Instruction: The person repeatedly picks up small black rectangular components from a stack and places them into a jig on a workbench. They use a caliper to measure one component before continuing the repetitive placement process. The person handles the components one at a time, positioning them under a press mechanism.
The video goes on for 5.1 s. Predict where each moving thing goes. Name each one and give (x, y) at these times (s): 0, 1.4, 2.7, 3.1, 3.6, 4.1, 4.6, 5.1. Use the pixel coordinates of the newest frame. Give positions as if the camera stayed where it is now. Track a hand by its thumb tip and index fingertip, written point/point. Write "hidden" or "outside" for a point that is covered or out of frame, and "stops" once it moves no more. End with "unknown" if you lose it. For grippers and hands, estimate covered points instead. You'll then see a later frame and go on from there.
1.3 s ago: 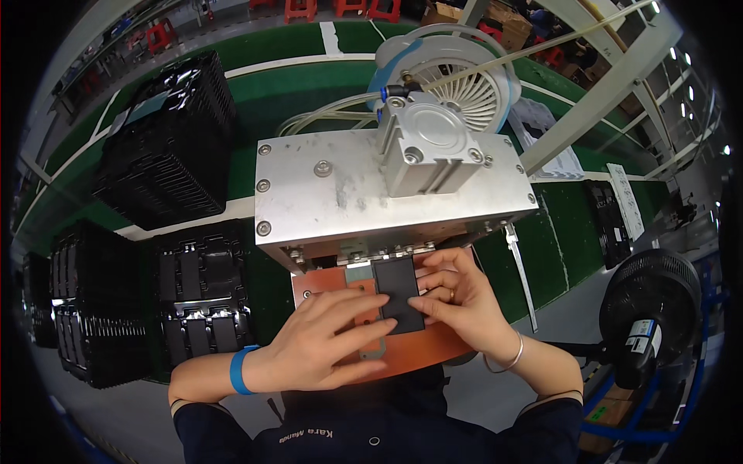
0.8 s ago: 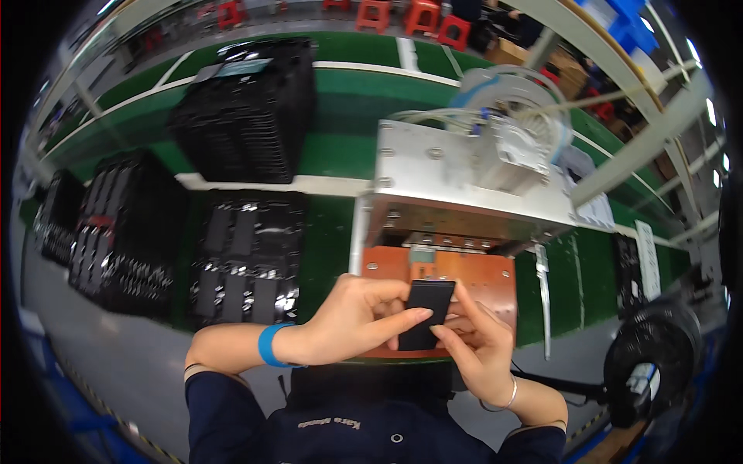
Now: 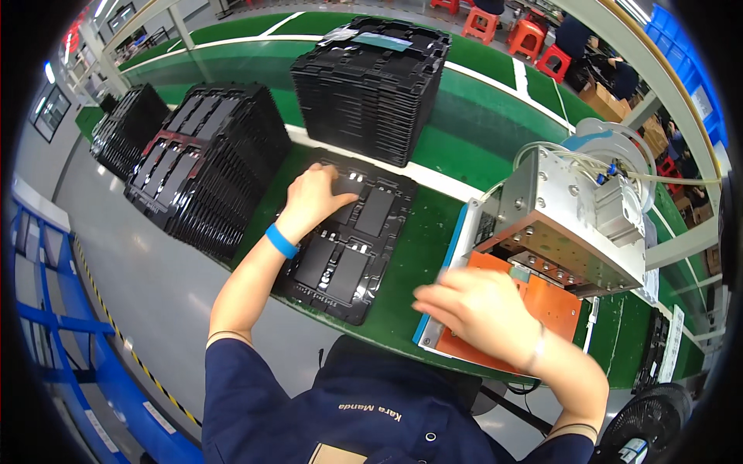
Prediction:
black rectangular battery cell: (346, 195) (532, 328) (515, 332) (519, 316) (522, 307) (528, 306) (425, 253) (346, 199)
black rectangular battery cell: (315, 261) (393, 211) (407, 208) (407, 208) (407, 208) (407, 208) (407, 208) (393, 210)
left hand: (351, 198)/(333, 179) (399, 195)/(379, 207) (456, 403)/(495, 358) (460, 392)/(503, 340) (475, 376)/(503, 328) (484, 359)/(508, 327) (419, 246)/(401, 255) (347, 223)/(346, 194)
right hand: (425, 311)/(431, 302) (539, 342)/(538, 324) (521, 326)/(529, 299) (504, 359)/(519, 332) (508, 349)/(523, 324) (540, 324)/(552, 302) (477, 308)/(489, 277) (391, 217)/(393, 205)

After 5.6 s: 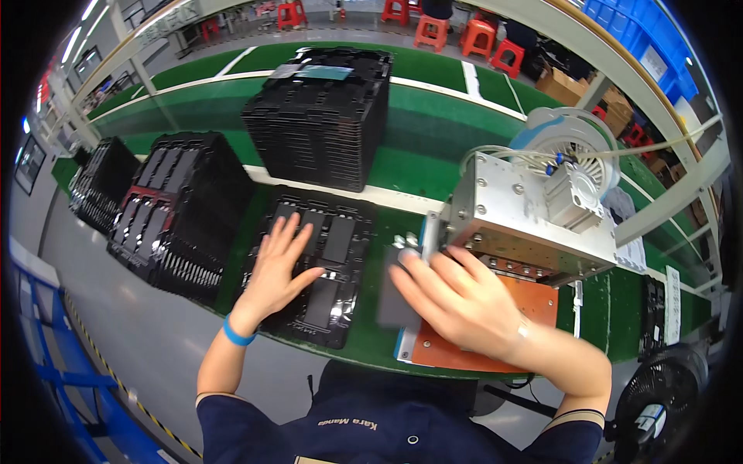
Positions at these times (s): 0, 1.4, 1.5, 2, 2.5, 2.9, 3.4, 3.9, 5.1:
black rectangular battery cell: (401, 288) (500, 326) (500, 324) (498, 307) (500, 307) (506, 318) (288, 289) stops
black rectangular battery cell: (320, 303) (320, 303) (320, 303) (320, 303) (320, 303) (320, 303) (320, 303) (321, 303) (500, 325)
black rectangular battery cell: (264, 278) (264, 278) (264, 278) (264, 278) (264, 278) (264, 278) (264, 278) (264, 279) (361, 238)
left hand: (318, 273)/(307, 226) (461, 397)/(485, 351) (460, 397)/(485, 348) (457, 388)/(483, 333) (463, 375)/(484, 332) (478, 340)/(474, 317) (281, 283)/(278, 267) (269, 287)/(249, 285) (454, 402)/(487, 353)
right hand: (427, 295)/(412, 274) (501, 326)/(503, 300) (499, 346)/(507, 317) (490, 349)/(500, 323) (512, 342)/(519, 307) (506, 337)/(527, 317) (357, 303)/(349, 298) (320, 302)/(321, 295) (509, 317)/(507, 300)

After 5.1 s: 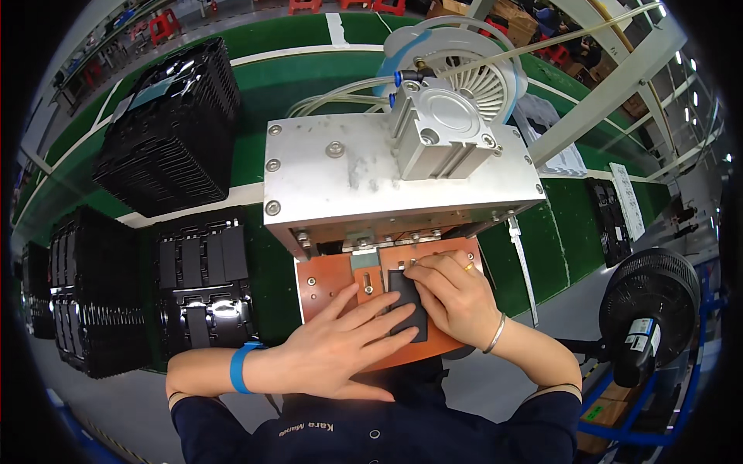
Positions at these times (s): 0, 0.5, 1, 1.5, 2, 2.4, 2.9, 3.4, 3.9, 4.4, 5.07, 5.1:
black rectangular battery cell: (407, 305) (405, 307) (403, 308) (401, 284) (400, 285) (404, 282) (226, 319) (179, 326) (173, 327) stops
black rectangular battery cell: (234, 253) (234, 253) (234, 253) (234, 253) (234, 253) (234, 253) (234, 253) (243, 245) (320, 322) (405, 313) stops
left hand: (388, 400)/(406, 338) (388, 414)/(413, 347) (387, 412)/(403, 345) (384, 388)/(393, 313) (388, 382)/(393, 315) (390, 365)/(395, 319) (223, 324)/(213, 298) (186, 337)/(179, 320) (164, 344)/(152, 322) (379, 398)/(396, 342) (393, 405)/(407, 348) (392, 405)/(407, 348)
right hand: (423, 286)/(409, 271) (420, 290)/(406, 270) (421, 306)/(413, 277) (413, 331)/(411, 299) (413, 330)/(411, 300) (432, 294)/(437, 264) (300, 338)/(288, 304) (245, 249)/(244, 239) (349, 318)/(306, 304) (424, 299)/(412, 286) (419, 305)/(397, 283) (419, 305)/(395, 282)

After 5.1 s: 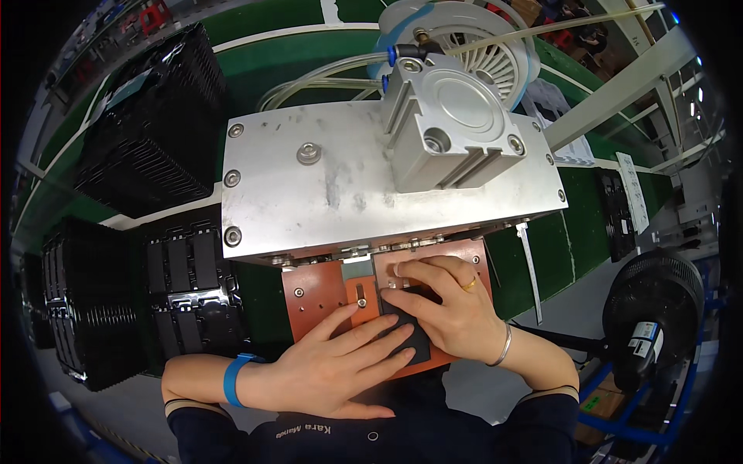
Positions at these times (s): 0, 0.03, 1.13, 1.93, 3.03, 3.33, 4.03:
black rectangular battery cell: (405, 325) (405, 325) (397, 290) (399, 290) (398, 326) (396, 324) (416, 283)
left hand: (391, 414)/(406, 356) (389, 414)/(405, 356) (382, 388)/(389, 324) (386, 386)/(392, 321) (381, 392)/(392, 332) (382, 389)/(391, 332) (378, 352)/(371, 323)
right hand: (418, 311)/(394, 289) (418, 310)/(392, 288) (410, 336)/(409, 306) (408, 336)/(406, 310) (410, 341)/(409, 321) (410, 340)/(408, 321) (426, 305)/(439, 268)

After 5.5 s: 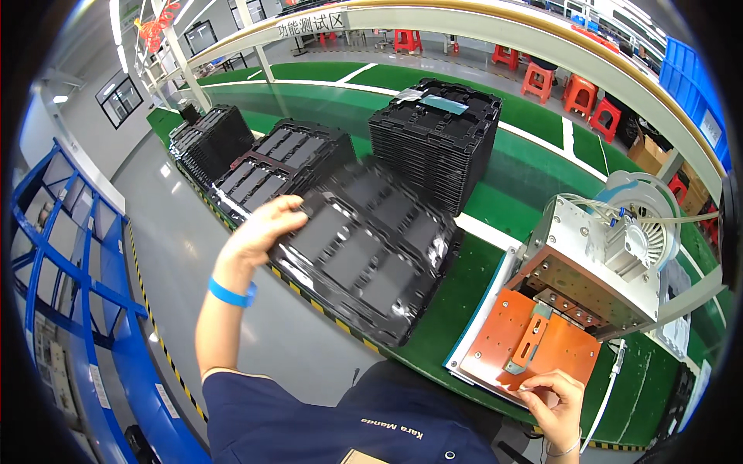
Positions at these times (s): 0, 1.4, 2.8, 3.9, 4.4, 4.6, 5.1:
black rectangular battery cell: (342, 183) (272, 136) stops
black rectangular battery cell: (380, 203) (286, 141) stops
black rectangular battery cell: (349, 258) (244, 180) stops
black rectangular battery cell: (317, 234) (232, 173) stops
black rectangular battery cell: (387, 282) (259, 190) stops
black plastic tray: (363, 241) (270, 162) stops
black rectangular battery cell: hidden (406, 238) (543, 368) (532, 368) (540, 346) stops
black rectangular battery cell: hidden (385, 225) (414, 239) (434, 281) stops
left hand: (301, 214)/(305, 201) (388, 232)/(369, 222) (451, 298)/(437, 286) (477, 422)/(512, 392) (480, 408)/(520, 370) stops
right hand: (520, 393)/(527, 385) (422, 245)/(424, 240) (547, 388)/(549, 364) (541, 365)/(546, 339) (524, 385)/(540, 361) (526, 383)/(541, 360) (523, 388)/(536, 356)

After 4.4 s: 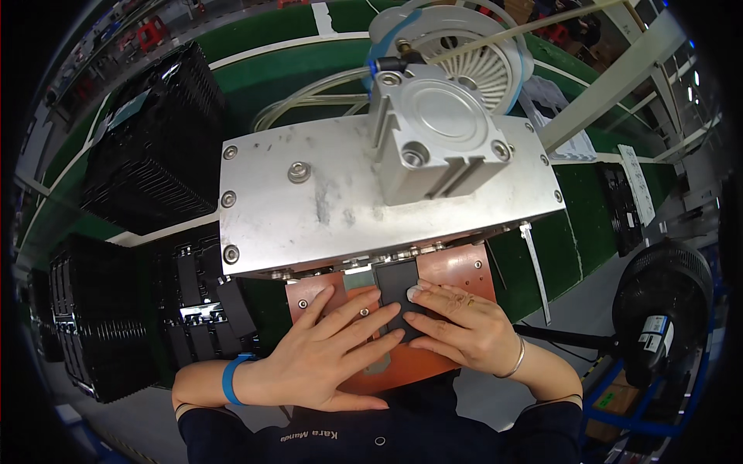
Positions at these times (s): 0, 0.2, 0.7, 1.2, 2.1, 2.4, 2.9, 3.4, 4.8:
black rectangular battery cell: (401, 298) (401, 300) (402, 302) (414, 317) (185, 272) stops
black rectangular battery cell: (237, 307) (237, 307) (237, 307) (237, 307) (230, 283) (319, 327) (407, 321) (407, 332) (402, 298)
left hand: (384, 408)/(396, 341) (389, 406)/(398, 340) (386, 401)/(394, 343) (379, 363)/(369, 328) (209, 287)/(186, 260) (194, 297)/(168, 268) (378, 410)/(393, 352) (396, 420)/(413, 357) (393, 400)/(397, 337)
right hand: (417, 347)/(413, 317) (417, 344)/(414, 314) (416, 355)/(401, 321) (425, 331)/(444, 294) (255, 299)/(254, 289) (343, 310)/(295, 316) (437, 310)/(416, 298) (421, 306)/(400, 286) (419, 348)/(404, 321)

